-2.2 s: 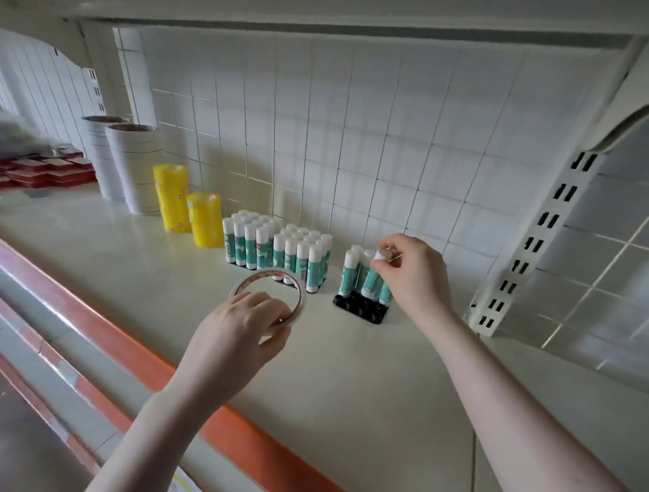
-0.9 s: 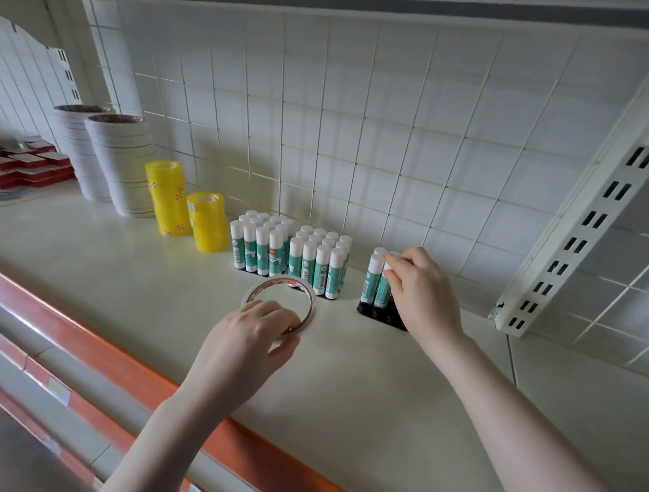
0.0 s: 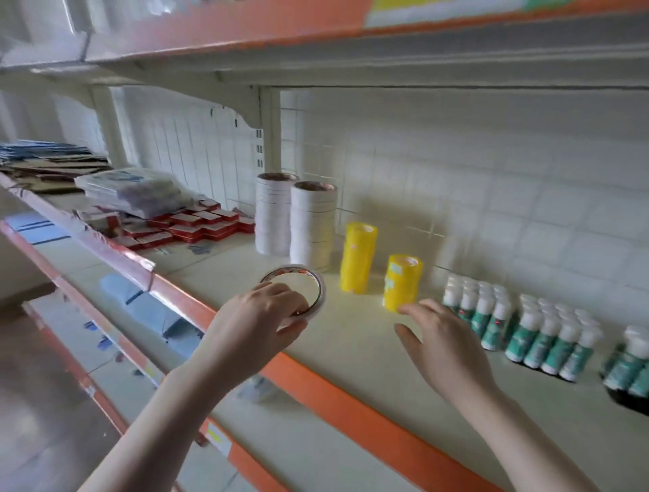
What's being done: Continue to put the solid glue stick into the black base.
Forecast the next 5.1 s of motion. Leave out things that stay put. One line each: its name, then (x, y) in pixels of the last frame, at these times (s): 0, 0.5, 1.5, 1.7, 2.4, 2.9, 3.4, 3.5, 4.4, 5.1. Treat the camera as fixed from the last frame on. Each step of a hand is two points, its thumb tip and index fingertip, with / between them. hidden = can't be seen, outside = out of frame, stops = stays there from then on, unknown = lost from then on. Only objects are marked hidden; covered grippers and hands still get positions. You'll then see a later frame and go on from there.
thin white tape roll: (292, 292) (224, 216) (271, 170) (274, 171) (275, 173) (276, 173) (275, 172) (275, 172) (276, 171) (270, 171)
left hand: (302, 325)/(300, 320) (228, 235)/(227, 233) (268, 177)/(274, 176) (273, 179)/(278, 175) (273, 180)/(280, 177) (273, 180)/(283, 176) (269, 183)/(280, 176) (268, 182)/(279, 176) (272, 182)/(283, 176) (253, 184)/(263, 163)
right hand: (399, 334)/(398, 319) (299, 285)/(302, 277) (286, 286)/(288, 283) (291, 285)/(292, 283) (294, 282)/(295, 282) (294, 292)/(294, 284) (292, 294)/(293, 285) (292, 295)/(293, 286) (290, 290)/(292, 287) (301, 269)/(307, 269)

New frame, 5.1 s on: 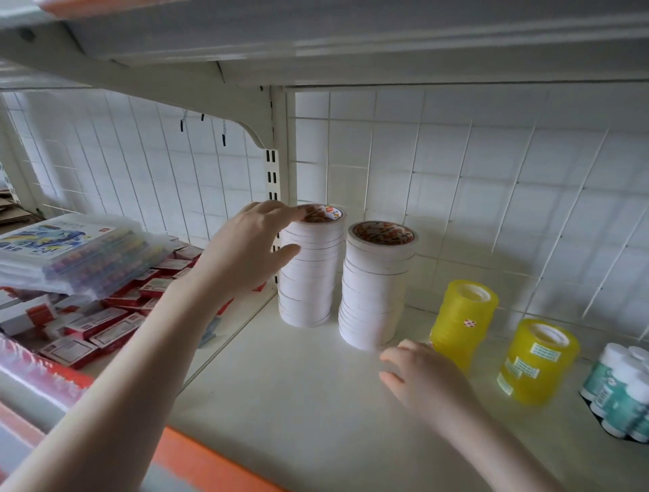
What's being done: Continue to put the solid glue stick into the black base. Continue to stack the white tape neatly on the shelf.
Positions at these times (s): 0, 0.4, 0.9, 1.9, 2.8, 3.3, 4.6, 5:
left hand: (296, 243)/(305, 207) (327, 351)/(324, 308) outside unknown
right hand: (378, 358)/(379, 351) (483, 439)/(491, 420) outside unknown

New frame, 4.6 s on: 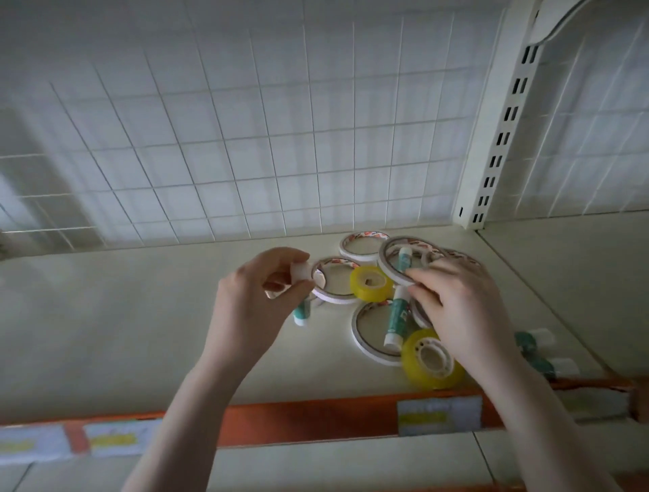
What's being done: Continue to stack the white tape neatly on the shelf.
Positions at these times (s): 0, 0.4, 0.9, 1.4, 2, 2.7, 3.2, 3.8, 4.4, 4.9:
green and white glue stick: (301, 294) (111, 321) outside outside outside outside stops
thin white tape roll: (414, 262) (269, 272) outside outside outside outside outside outside outside outside
left hand: (308, 286)/(311, 261) (120, 310)/(97, 287) outside outside outside outside outside outside outside outside
right hand: (415, 291)/(411, 275) (262, 305)/(257, 293) outside outside outside outside outside outside outside outside

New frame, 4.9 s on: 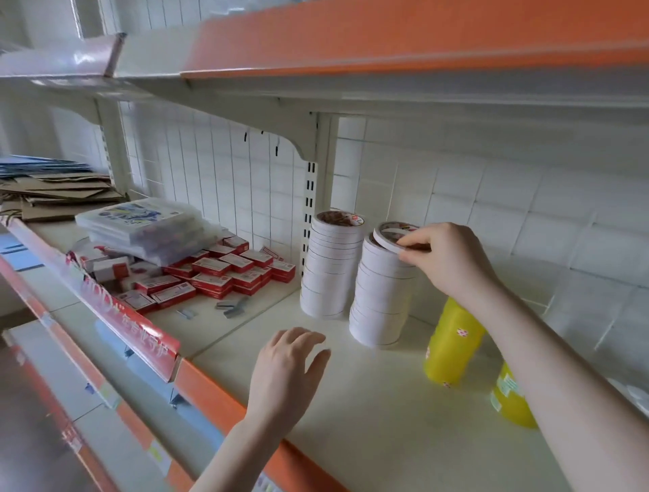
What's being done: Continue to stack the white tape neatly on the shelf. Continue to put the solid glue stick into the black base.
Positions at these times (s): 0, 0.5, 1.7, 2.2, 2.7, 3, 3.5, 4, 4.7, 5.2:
left hand: (327, 355)/(324, 345) (335, 345)/(332, 334) (454, 406)/(451, 376) outside unknown
right hand: (402, 251)/(396, 246) (398, 251)/(387, 245) outside unknown

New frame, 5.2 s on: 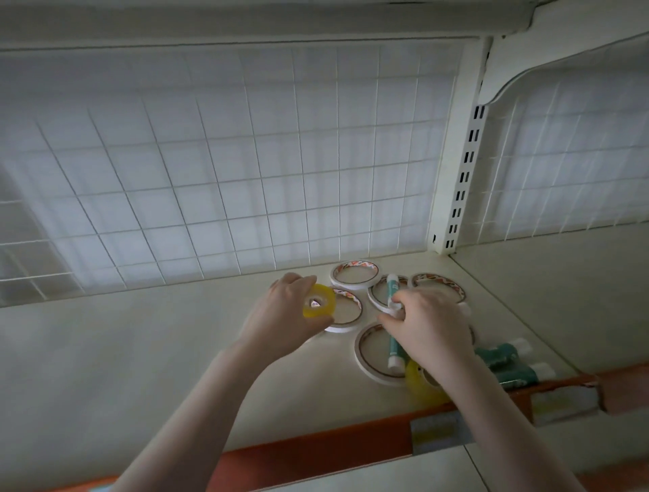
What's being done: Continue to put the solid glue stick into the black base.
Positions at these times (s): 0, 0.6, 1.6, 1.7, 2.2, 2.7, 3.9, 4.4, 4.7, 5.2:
small yellow tape roll: (317, 302) (260, 331) outside outside outside outside outside outside outside outside
green and white glue stick: (396, 340) (387, 343) (26, 398) outside outside outside outside stops
left hand: (332, 314)/(317, 278) (281, 336)/(257, 291) outside outside outside outside outside outside outside outside
right hand: (378, 302)/(393, 298) (371, 308)/(376, 312) (50, 372)/(33, 368) outside outside outside outside outside outside outside

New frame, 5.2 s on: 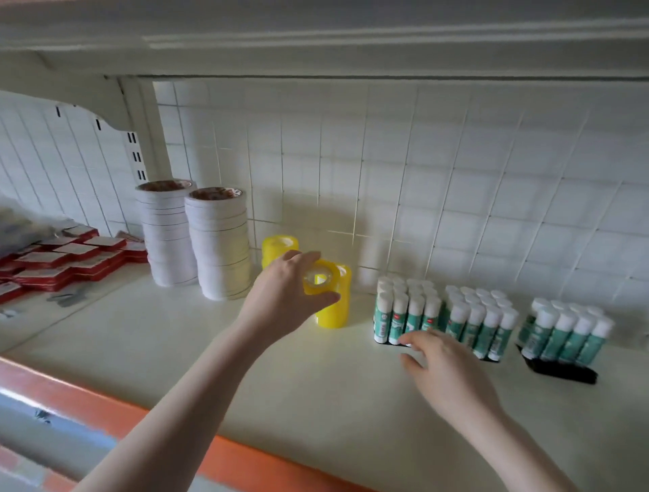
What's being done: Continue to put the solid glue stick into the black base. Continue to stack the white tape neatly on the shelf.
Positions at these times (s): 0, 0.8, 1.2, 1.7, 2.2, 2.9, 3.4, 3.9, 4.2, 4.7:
small yellow tape roll: (319, 278) (334, 265) (336, 262) (336, 262) (336, 262) hidden hidden hidden hidden hidden
left hand: (339, 292)/(320, 246) (350, 276)/(333, 244) (351, 274)/(333, 242) (349, 285)/(334, 248) (396, 335)/(382, 291) outside outside outside outside outside
right hand: (401, 346)/(396, 327) (398, 346)/(390, 331) (401, 349)/(393, 333) (413, 346)/(408, 330) (555, 420)/(562, 399) outside unknown

